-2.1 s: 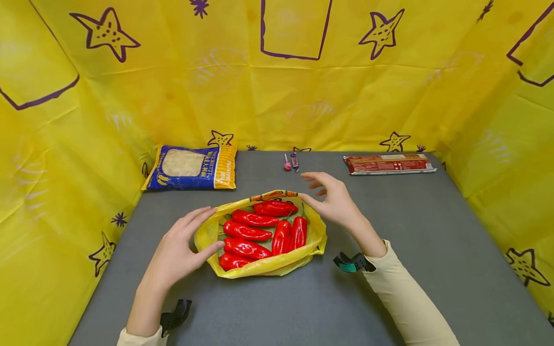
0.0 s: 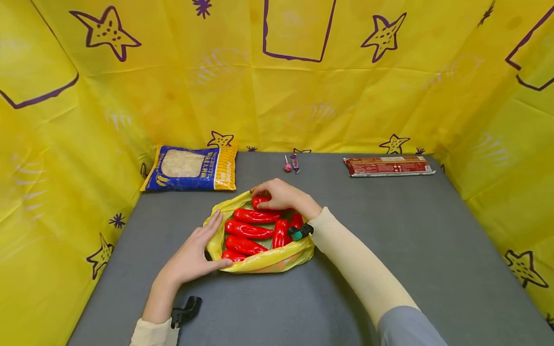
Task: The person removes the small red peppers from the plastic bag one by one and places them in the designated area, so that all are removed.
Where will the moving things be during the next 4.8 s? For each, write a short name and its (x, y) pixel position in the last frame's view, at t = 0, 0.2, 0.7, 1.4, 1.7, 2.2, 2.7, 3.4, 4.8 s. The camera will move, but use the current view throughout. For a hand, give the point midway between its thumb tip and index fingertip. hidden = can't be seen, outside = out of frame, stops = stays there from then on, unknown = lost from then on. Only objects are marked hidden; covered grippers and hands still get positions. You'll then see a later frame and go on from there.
small red pepper: (267, 204) (264, 205) (262, 205) (264, 204) (264, 203) (267, 200) (279, 190) (324, 186) (322, 201)
right hand: (250, 203) (248, 203) (245, 205) (247, 204) (246, 203) (245, 197) (259, 176) (316, 167) (317, 187)

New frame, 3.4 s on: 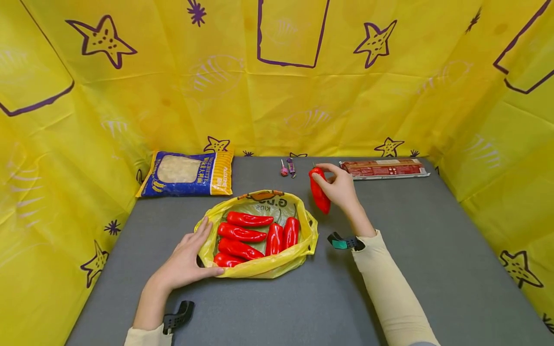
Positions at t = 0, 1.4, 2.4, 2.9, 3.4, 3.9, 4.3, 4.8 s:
small red pepper: (319, 190) (318, 205) stops
right hand: (311, 171) (313, 190) (316, 186) (314, 179) (293, 174) (256, 179) (232, 202) (230, 215)

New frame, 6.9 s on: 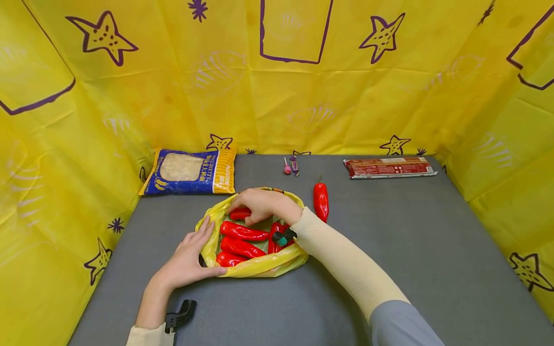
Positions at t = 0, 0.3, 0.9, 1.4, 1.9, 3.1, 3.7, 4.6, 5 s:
small red pepper: (245, 213) (246, 213) (252, 211) (258, 209) (266, 203) (330, 193) (351, 198) (352, 204) (349, 204)
right hand: (231, 219) (232, 217) (238, 214) (243, 211) (253, 201) (326, 178) (350, 185) (352, 191) (351, 190)

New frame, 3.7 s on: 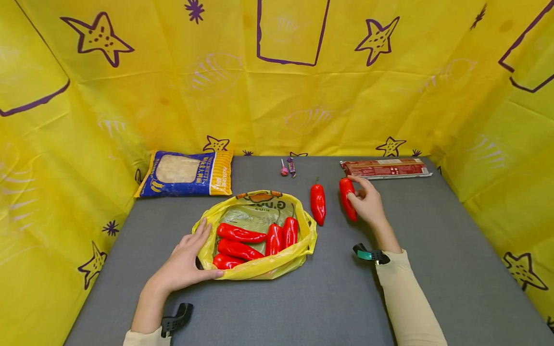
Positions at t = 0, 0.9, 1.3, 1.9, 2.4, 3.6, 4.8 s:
right hand: (346, 186) (349, 192) (348, 191) (347, 190) (348, 190) (328, 179) (240, 191)

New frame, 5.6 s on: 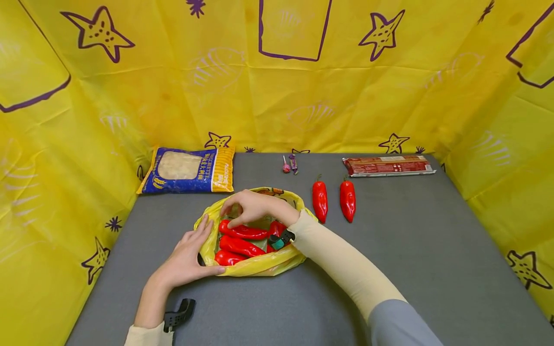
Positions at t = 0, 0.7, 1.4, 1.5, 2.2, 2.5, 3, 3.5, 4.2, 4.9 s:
small red pepper: (243, 231) (243, 232) (245, 230) (246, 230) (254, 227) (258, 224) (263, 220) (269, 217) (299, 212) (336, 203)
right hand: (220, 223) (219, 230) (222, 230) (223, 229) (231, 225) (237, 220) (244, 214) (251, 211) (282, 203) (325, 189)

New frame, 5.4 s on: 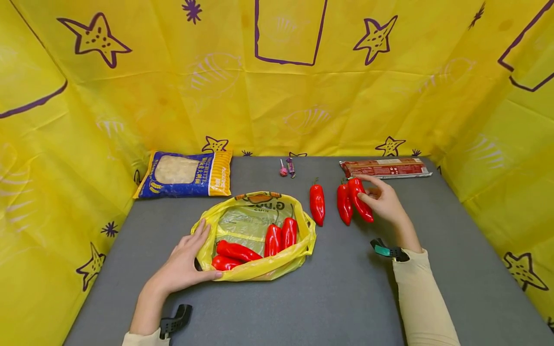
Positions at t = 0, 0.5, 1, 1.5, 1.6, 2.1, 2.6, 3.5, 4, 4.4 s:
small red pepper: (359, 200) (375, 199) stops
right hand: (356, 186) (376, 186) (376, 187) (371, 189) (371, 189) (374, 189) (374, 189) (377, 179) (331, 186) (299, 203)

